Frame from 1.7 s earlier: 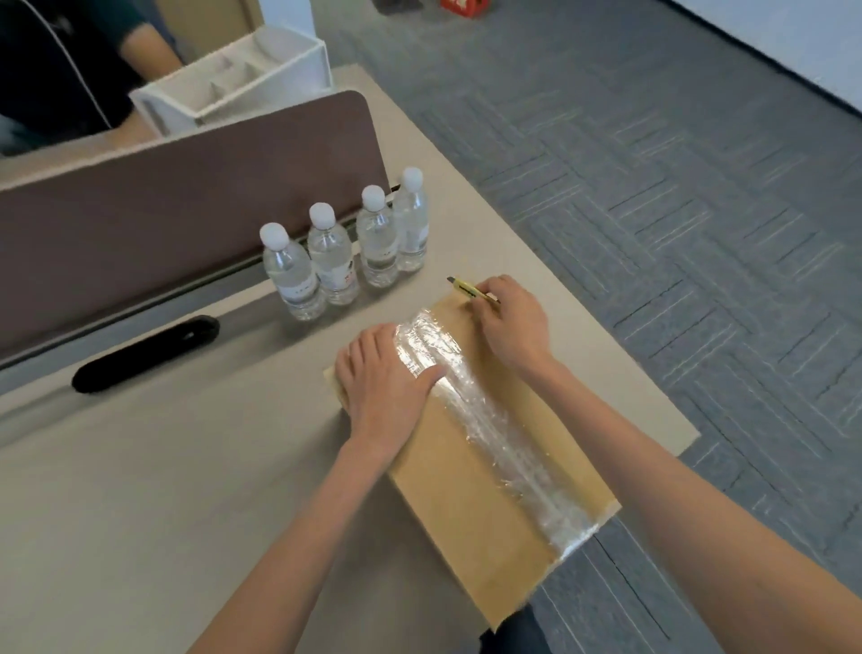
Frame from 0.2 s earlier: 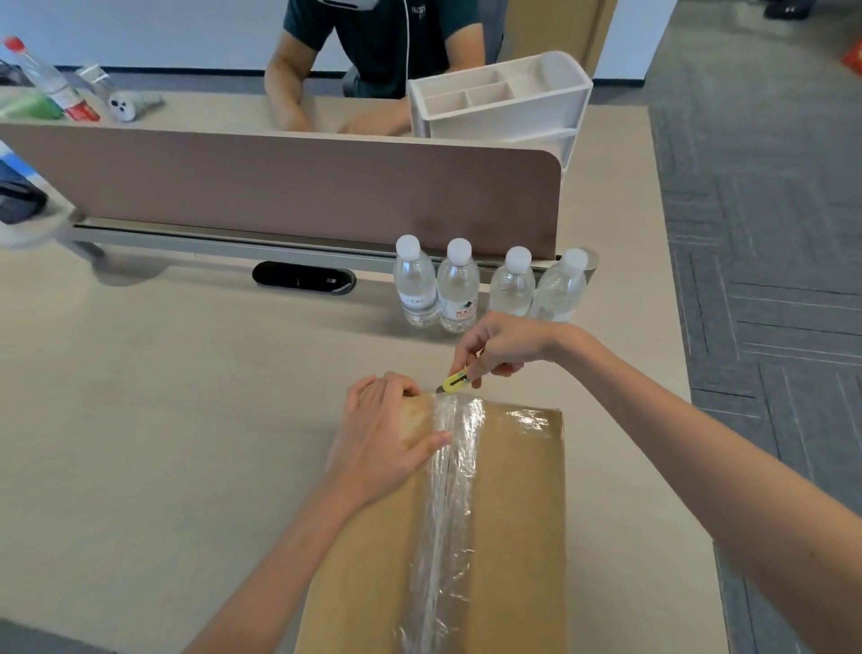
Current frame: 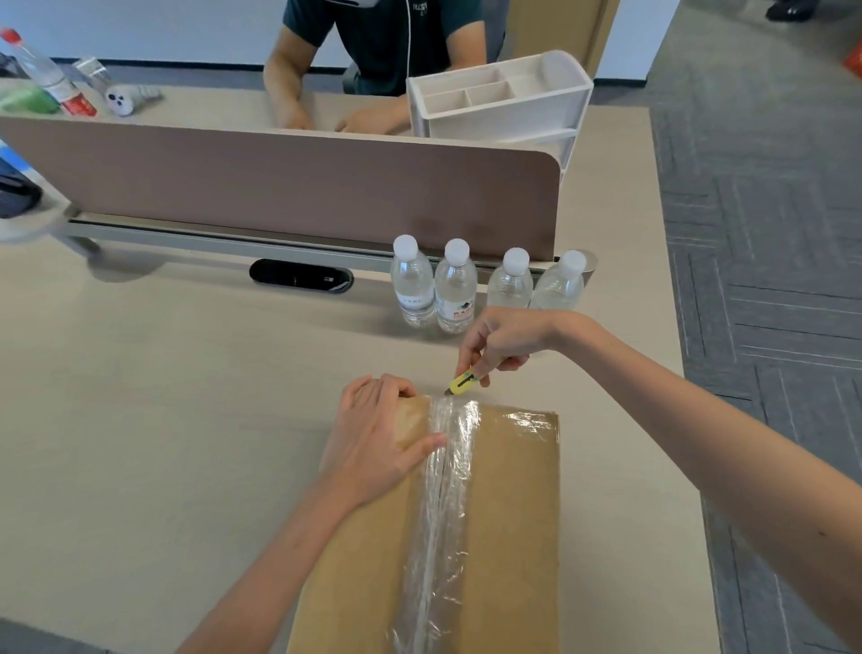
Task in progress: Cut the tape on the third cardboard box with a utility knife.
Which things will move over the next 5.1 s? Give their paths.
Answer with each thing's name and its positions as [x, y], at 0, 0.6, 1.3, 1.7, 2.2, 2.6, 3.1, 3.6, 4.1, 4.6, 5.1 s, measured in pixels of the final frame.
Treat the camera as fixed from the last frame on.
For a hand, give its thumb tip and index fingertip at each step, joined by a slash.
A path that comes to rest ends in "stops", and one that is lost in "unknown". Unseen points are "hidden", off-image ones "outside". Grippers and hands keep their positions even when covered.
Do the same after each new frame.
brown cardboard box: [436, 533] [437, 530] [442, 552] [443, 570] [442, 581] [444, 587] [406, 601] [391, 573] [418, 576] [425, 562] [426, 560]
yellow utility knife: [463, 382] [494, 392] [510, 379] [512, 401] [471, 415] [474, 426] [487, 436] [484, 457] [543, 464] [597, 496] [595, 517]
left hand: [449, 430]/[411, 398] [447, 427]/[411, 399] [412, 391]/[410, 400] [414, 386]/[412, 396] [413, 379]/[405, 392] [404, 369]/[400, 388] [313, 344]/[335, 363] [295, 410]/[293, 376] [378, 428]/[342, 383] [366, 424]/[341, 382] [365, 419]/[345, 380]
right hand: [479, 371]/[461, 379] [506, 382]/[491, 391] [511, 389]/[502, 372] [507, 418]/[503, 402] [469, 428]/[463, 411] [471, 441]/[461, 431] [475, 455]/[473, 446] [480, 493]/[476, 475] [545, 506]/[549, 479] [593, 512]/[602, 518] [600, 530]/[613, 528]

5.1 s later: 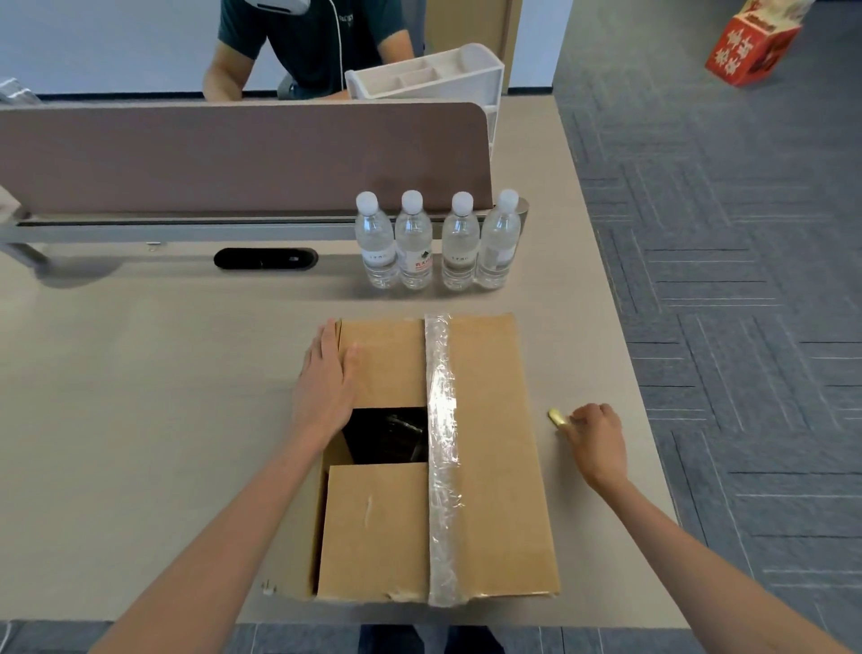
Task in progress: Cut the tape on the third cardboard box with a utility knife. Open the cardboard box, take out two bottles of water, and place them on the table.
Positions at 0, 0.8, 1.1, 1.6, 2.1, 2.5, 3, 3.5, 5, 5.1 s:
brown cardboard box: [423, 458] [423, 457] [431, 458] [446, 453] [441, 445] [440, 447] [443, 451] [438, 440] [429, 413] [427, 414]
yellow utility knife: [559, 419] [573, 436] [583, 448] hidden hidden hidden hidden hidden hidden hidden
left hand: [352, 343]/[328, 319] [351, 344]/[330, 319] [416, 390]/[398, 321] [389, 384]/[429, 327] [370, 307]/[417, 274] [381, 328]/[376, 280] [403, 325]/[409, 310] [406, 317]/[408, 319] [360, 303]/[371, 297] [365, 324]/[376, 322]
right hand: [563, 421]/[574, 419] [445, 351]/[452, 299] [522, 322]/[533, 259] [598, 338]/[626, 282] [561, 363]/[534, 324] [492, 323]/[492, 277] [465, 320]/[473, 305] [453, 311]/[470, 316] [506, 326]/[497, 297] [499, 343]/[488, 326]

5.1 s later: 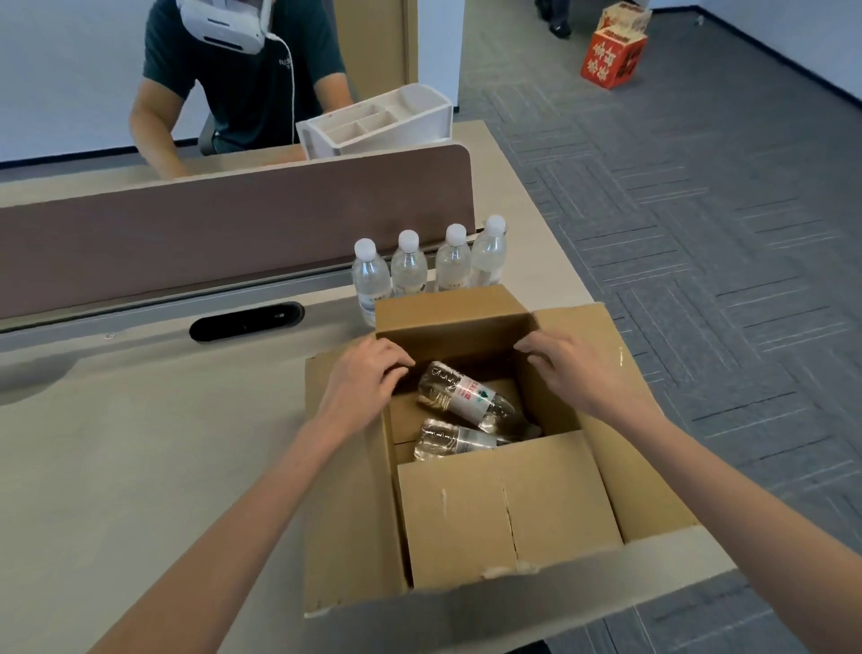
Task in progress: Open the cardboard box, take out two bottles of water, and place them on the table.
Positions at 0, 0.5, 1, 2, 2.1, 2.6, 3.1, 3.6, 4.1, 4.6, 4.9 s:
brown cardboard box: [485, 438] [481, 439] [495, 473] [484, 451] [481, 447] [481, 447] [481, 445] [483, 451] [486, 471] [479, 471] [475, 470]
water bottle with white label: [461, 441] [461, 441] [461, 441] [461, 441] [461, 441] [461, 441] [461, 441] [461, 441] [461, 441] [484, 454] [481, 458]
left hand: [403, 367]/[411, 362] [453, 444]/[458, 465] [484, 535]/[474, 534] [515, 598]/[471, 574] [508, 589]/[469, 581] [503, 574]/[470, 577] [472, 576]/[464, 582] [492, 587]/[471, 578] [510, 499]/[506, 488] [479, 478]/[501, 423] [493, 467]/[504, 423]
right hand: [534, 356]/[517, 343] [541, 432]/[540, 440] [601, 530]/[571, 509] [539, 569]/[551, 549] [540, 566]/[554, 549] [547, 561]/[564, 559] [586, 557]/[576, 562] [565, 578]/[561, 550] [613, 467]/[603, 461] [612, 462]/[600, 455] [615, 462]/[601, 454]

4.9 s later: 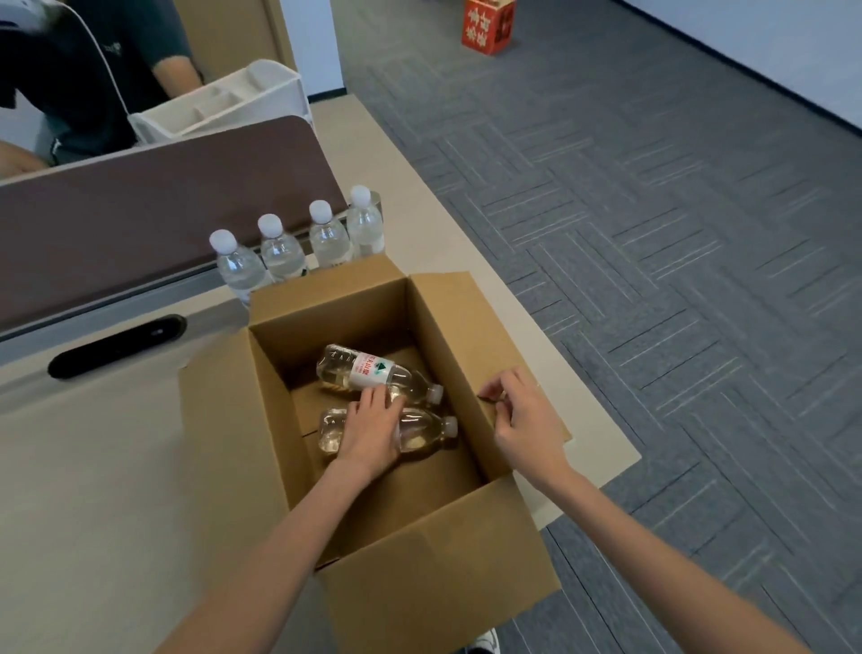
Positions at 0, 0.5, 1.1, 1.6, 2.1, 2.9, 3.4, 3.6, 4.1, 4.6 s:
brown cardboard box: [374, 442] [375, 439] [387, 411] stops
water bottle with white label: [387, 430] [378, 423] [312, 377] [237, 346] [185, 360] [71, 312] [115, 326] [122, 328] [130, 325] [154, 308]
water bottle with red and white label: [377, 375] [377, 375] [379, 377] [375, 387] [341, 371] [211, 237] [190, 281] [189, 283] [197, 290] [201, 287]
left hand: [401, 435]/[405, 391] [394, 438]/[395, 393] [342, 395]/[312, 351] [271, 368]/[217, 323] [224, 367]/[152, 342] [121, 311]/[38, 295] [146, 333]/[85, 311] [151, 336]/[94, 314] [159, 331]/[105, 308] [183, 317]/[136, 292]
right hand: [498, 402]/[482, 397] [487, 393]/[479, 386] [411, 393]/[415, 357] [416, 416]/[411, 378] [344, 369]/[360, 353] [173, 163]/[206, 162] [152, 255]/[164, 242] [156, 266]/[161, 248] [165, 265]/[176, 247] [196, 266]/[185, 242]

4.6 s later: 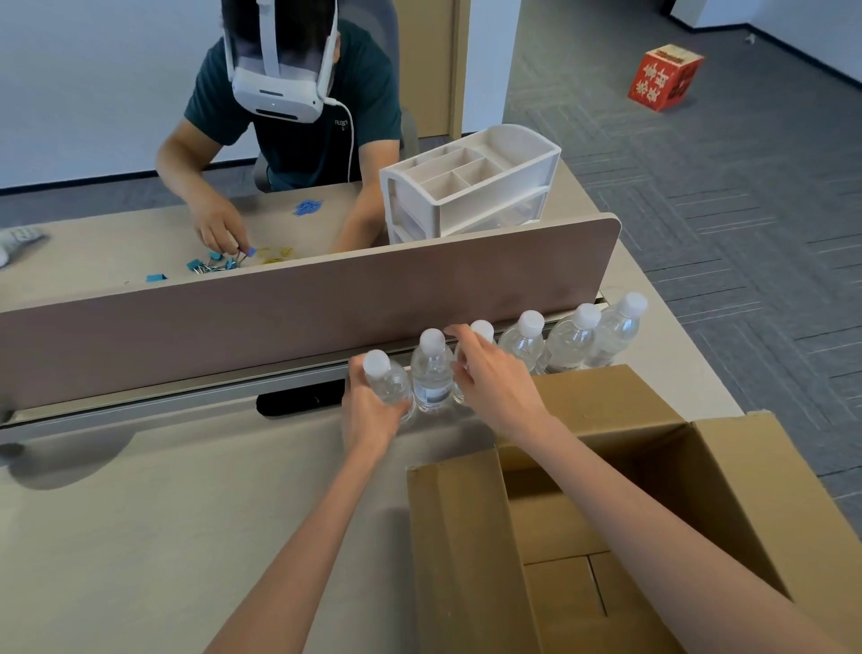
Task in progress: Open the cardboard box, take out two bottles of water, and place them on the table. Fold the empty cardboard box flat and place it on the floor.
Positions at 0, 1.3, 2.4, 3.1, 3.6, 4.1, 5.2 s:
brown cardboard box: [626, 542] [626, 542] [582, 591] [574, 592] [586, 615] [683, 610] [643, 570]
yellow utility knife: hidden hidden [773, 560] [801, 548] [855, 516] [811, 516] [832, 492]
left hand: [412, 399]/[375, 364] [555, 472]/[544, 450] [807, 607]/[817, 552] [796, 598]/[782, 540] [798, 612]/[808, 570] outside outside
right hand: [456, 361]/[449, 331] [661, 490]/[640, 489] [806, 582]/[787, 562] [835, 583]/[815, 558] [861, 528]/[853, 533] [816, 546]/[791, 550] [835, 523]/[813, 529]

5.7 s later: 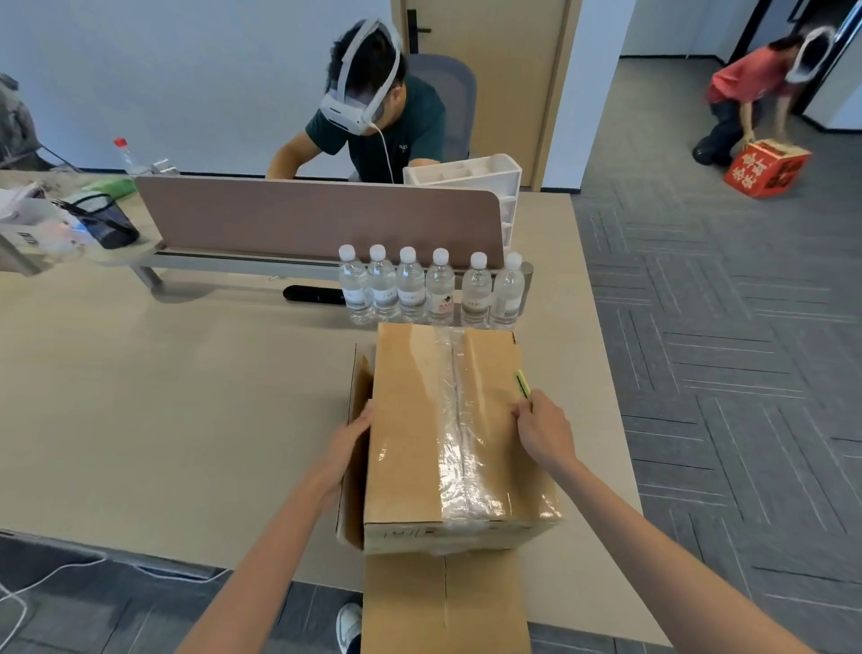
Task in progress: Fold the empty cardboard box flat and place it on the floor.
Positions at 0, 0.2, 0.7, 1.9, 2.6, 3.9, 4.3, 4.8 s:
brown cardboard box: [453, 438] [440, 440] [426, 443] [417, 439] [416, 437] [424, 445] [430, 450] [416, 445]
yellow utility knife: [524, 386] [502, 388] [440, 365] [433, 334] [429, 334] [431, 391] [435, 436] [436, 436]
left hand: [376, 403]/[396, 418] [375, 416]/[354, 429] [385, 405]/[356, 365] [417, 347]/[419, 332] [412, 343]/[418, 336] [414, 342]/[419, 336] [413, 342]/[422, 332] [404, 441]/[416, 406]
right hand: [528, 401]/[522, 414] [508, 401]/[502, 412] [444, 378]/[437, 385] [439, 337]/[442, 328] [429, 336]/[437, 324] [435, 393]/[438, 383] [441, 434]/[445, 421] [442, 436]/[443, 423]

